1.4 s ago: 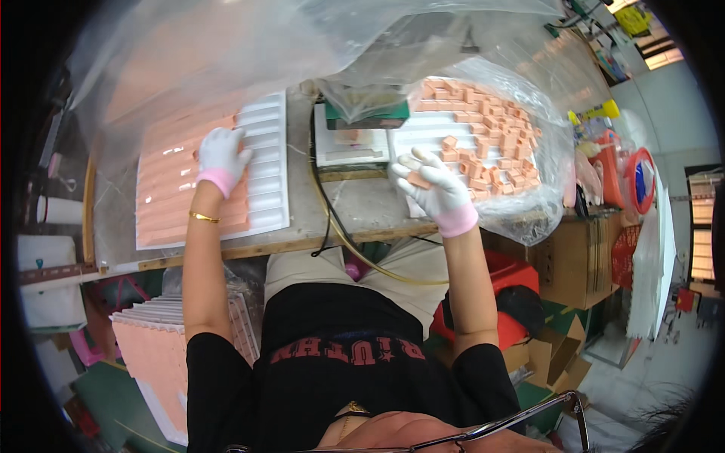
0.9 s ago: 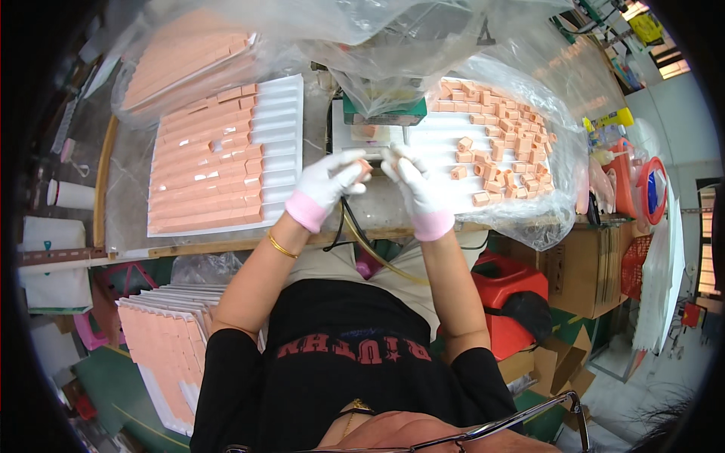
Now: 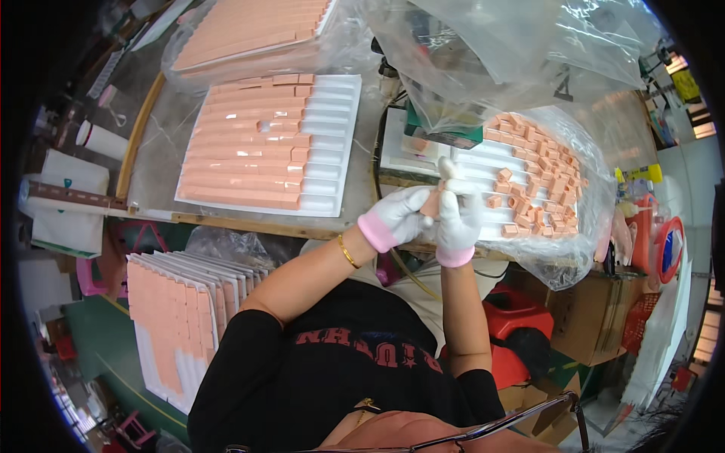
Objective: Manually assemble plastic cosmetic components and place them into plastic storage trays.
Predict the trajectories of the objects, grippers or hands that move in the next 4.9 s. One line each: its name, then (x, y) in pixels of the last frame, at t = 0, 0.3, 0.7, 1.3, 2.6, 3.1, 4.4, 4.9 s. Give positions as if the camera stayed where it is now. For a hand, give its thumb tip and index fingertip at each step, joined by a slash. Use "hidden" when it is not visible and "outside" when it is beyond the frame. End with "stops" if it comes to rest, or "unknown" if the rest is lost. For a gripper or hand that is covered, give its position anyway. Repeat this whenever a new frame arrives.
peach plastic cosmetic inner sleeve: (435, 198) (418, 183) (428, 146) (423, 142) (423, 142) (423, 142) (423, 142) hidden
glossy peach plastic cosmetic shell: (429, 206) (412, 188) (418, 143) (411, 139) (411, 139) (411, 139) (411, 139) hidden
peach plastic cosmetic inner sleeve: hidden hidden hidden hidden hidden (486, 190) (380, 171) (427, 143)
glossy peach plastic cosmetic shell: hidden hidden hidden hidden hidden (307, 153) (390, 179) (416, 140)
left hand: (422, 187)/(443, 199) (395, 172)/(406, 163) (300, 144)/(297, 130) (339, 142)/(331, 135) (282, 161)/(282, 151) (300, 155)/(294, 149) (381, 185)/(377, 169) (293, 152)/(276, 144)
right hand: (451, 194)/(456, 183) (411, 194)/(423, 174) (425, 149)/(438, 134) (485, 170)/(494, 162) (469, 176)/(483, 159) (479, 197)/(487, 185) (385, 197)/(392, 166) (424, 148)/(433, 133)

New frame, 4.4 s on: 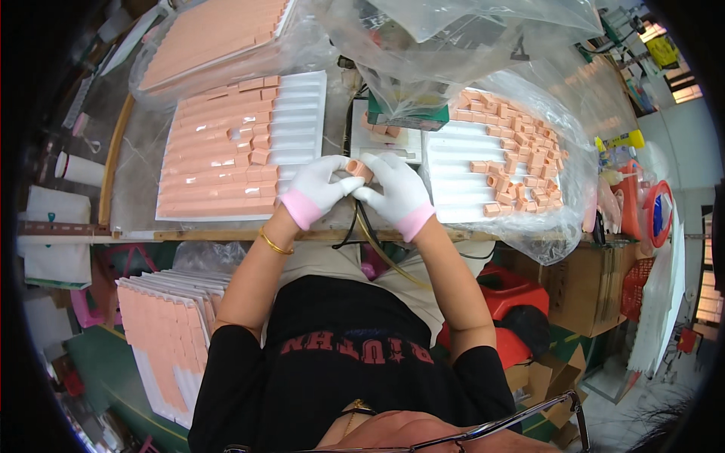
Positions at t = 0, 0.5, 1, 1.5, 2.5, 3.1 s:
peach plastic cosmetic inner sleeve: (355, 166) (400, 133) (390, 132) (390, 132) hidden hidden
glossy peach plastic cosmetic shell: (365, 173) (388, 132) (377, 129) (377, 129) hidden hidden
peach plastic cosmetic inner sleeve: (479, 166) (479, 166) (477, 168) (410, 168) (395, 134) (396, 133)
glossy peach plastic cosmetic shell: hidden hidden (269, 149) (388, 166) (384, 132) (384, 132)
left hand: (357, 180)/(352, 164) (268, 156)/(251, 150) (281, 151)/(266, 140) (384, 154)/(384, 155) (359, 130)/(351, 109) (375, 142)/(358, 107)
right hand: (362, 191)/(366, 160) (398, 139)/(406, 123) (485, 175)/(483, 157) (413, 179)/(410, 157) (385, 141)/(404, 143) (401, 144)/(408, 127)

